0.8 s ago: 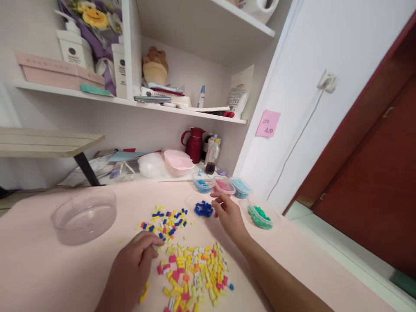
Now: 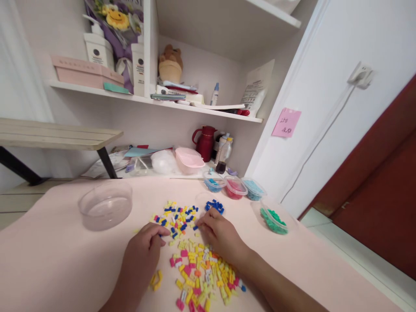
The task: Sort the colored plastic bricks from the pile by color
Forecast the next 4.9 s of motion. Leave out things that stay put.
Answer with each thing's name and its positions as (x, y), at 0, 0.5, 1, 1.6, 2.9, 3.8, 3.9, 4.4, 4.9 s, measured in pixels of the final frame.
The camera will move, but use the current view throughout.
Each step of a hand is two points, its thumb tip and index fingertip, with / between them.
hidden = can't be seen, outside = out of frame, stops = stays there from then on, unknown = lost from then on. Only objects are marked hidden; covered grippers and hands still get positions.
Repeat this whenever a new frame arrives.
small dark blue brick: hidden hidden hidden hidden hidden (184, 243) (191, 242) (191, 242) (198, 240)
right hand: (205, 227)/(197, 228) (201, 234)/(195, 233) (222, 202)/(217, 199) (230, 215)/(215, 205) (201, 237)/(185, 223) (197, 238)/(187, 235) (196, 238)/(185, 234) (204, 220)/(201, 225) (205, 235)/(199, 236)

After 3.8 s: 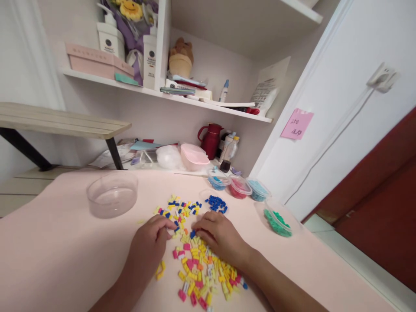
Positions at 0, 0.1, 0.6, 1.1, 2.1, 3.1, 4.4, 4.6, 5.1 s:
small dark blue brick: (192, 234) (199, 234) (199, 234) (205, 233) (218, 209) hidden hidden hidden hidden
small dark blue brick: hidden hidden hidden hidden hidden hidden (190, 220) (190, 220) (194, 228)
right hand: (200, 232)/(191, 229) (199, 232)/(189, 227) (208, 216)/(204, 220) (208, 230)/(202, 230) (220, 208)/(215, 209) (196, 238)/(192, 238) (201, 230)/(189, 227) (204, 224)/(192, 216) (200, 229)/(192, 225)

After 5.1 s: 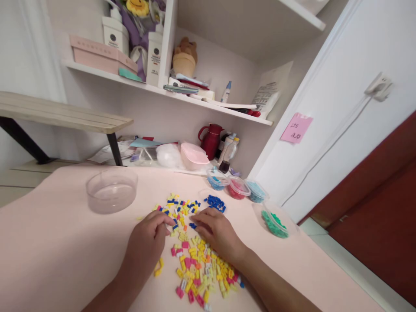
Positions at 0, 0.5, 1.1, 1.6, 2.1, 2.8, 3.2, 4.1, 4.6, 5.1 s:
small dark blue brick: (193, 226) (222, 201) hidden hidden hidden hidden hidden hidden hidden hidden
small dark blue brick: hidden hidden hidden hidden (201, 220) (204, 221) (225, 200) hidden hidden hidden
small dark blue brick: hidden hidden hidden hidden (198, 227) (198, 227) (198, 227) (197, 228) (204, 217) hidden
left hand: (162, 225)/(172, 228) (163, 225)/(172, 228) (159, 220)/(168, 220) (148, 218)/(159, 215) (150, 217)/(158, 214) stops
right hand: (199, 228)/(191, 223) (224, 203)/(218, 202) (203, 212)/(198, 196) (192, 217)/(185, 208) (214, 212)/(206, 209) (210, 223)/(205, 221) (226, 203)/(223, 199) (201, 232)/(196, 226) (210, 217)/(205, 217) (229, 198)/(223, 195)

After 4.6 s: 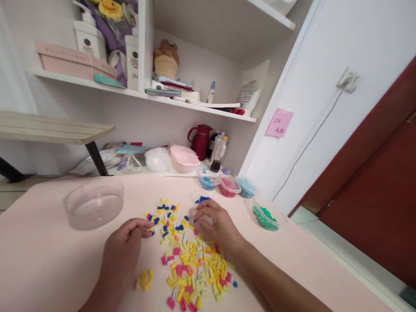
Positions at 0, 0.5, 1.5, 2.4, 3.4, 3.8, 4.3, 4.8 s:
small dark blue brick: (187, 218) (187, 218) (190, 221) (202, 209) hidden hidden hidden hidden
small dark blue brick: hidden hidden hidden hidden (178, 230) (185, 231) (187, 230) hidden
right hand: (201, 221)/(196, 221) (219, 198)/(213, 196) (196, 223)/(187, 220) (205, 212)/(200, 209) (191, 235)/(179, 229) (192, 233)/(181, 231) (193, 230)/(188, 230) (214, 203)/(209, 199)

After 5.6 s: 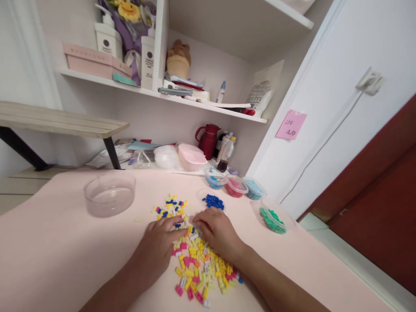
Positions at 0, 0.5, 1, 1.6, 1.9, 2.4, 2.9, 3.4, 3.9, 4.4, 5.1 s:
small dark blue brick: hidden hidden hidden hidden hidden (181, 218) (181, 218) (181, 218) (186, 217) (215, 219) hidden
left hand: (167, 242)/(190, 232) (164, 225)/(176, 227) (163, 226)/(174, 227) (158, 223)/(169, 224) (155, 220)/(166, 221) (147, 220)/(158, 214) (153, 224)/(166, 220) (164, 230)/(178, 222) (167, 229)/(180, 227) (158, 217)/(166, 213) (156, 218)/(163, 215)
right hand: (199, 224)/(194, 227) (194, 229)/(187, 226) (191, 236)/(190, 238) (224, 197)/(220, 194) (226, 195)/(220, 192) (193, 236)/(185, 211) (196, 226)/(186, 224) (204, 215)/(193, 216) (204, 217)/(194, 218) (228, 226)/(222, 227) (246, 286)/(245, 281)

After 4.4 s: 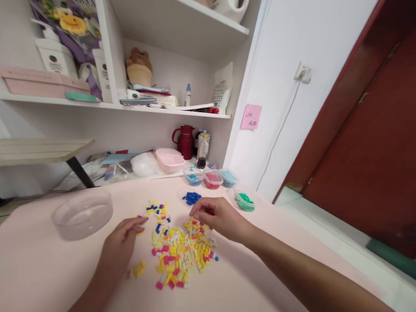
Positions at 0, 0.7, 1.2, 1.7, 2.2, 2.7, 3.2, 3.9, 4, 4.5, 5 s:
small blue square brick: (216, 258) (215, 259) (206, 208) hidden hidden hidden hidden hidden hidden hidden hidden
small dark blue brick: hidden hidden hidden (166, 221) (166, 221) (168, 222) (194, 193) hidden hidden hidden hidden
left hand: (136, 226)/(145, 221) (134, 227)/(142, 223) (134, 229)/(142, 224) (133, 229)/(143, 225) (133, 230)/(144, 226) (133, 230)/(144, 226) (133, 229)/(143, 227) (132, 231)/(144, 227) (133, 231)/(144, 228) stops
right hand: (196, 218)/(192, 220) (221, 263)/(219, 260) (208, 211)/(207, 212) (196, 189)/(190, 189) (175, 215)/(167, 217) (172, 223)/(165, 221) (195, 194)/(193, 193) (195, 193)/(190, 193) (188, 199)/(182, 200) (171, 227)/(158, 232) (172, 234)/(161, 238)

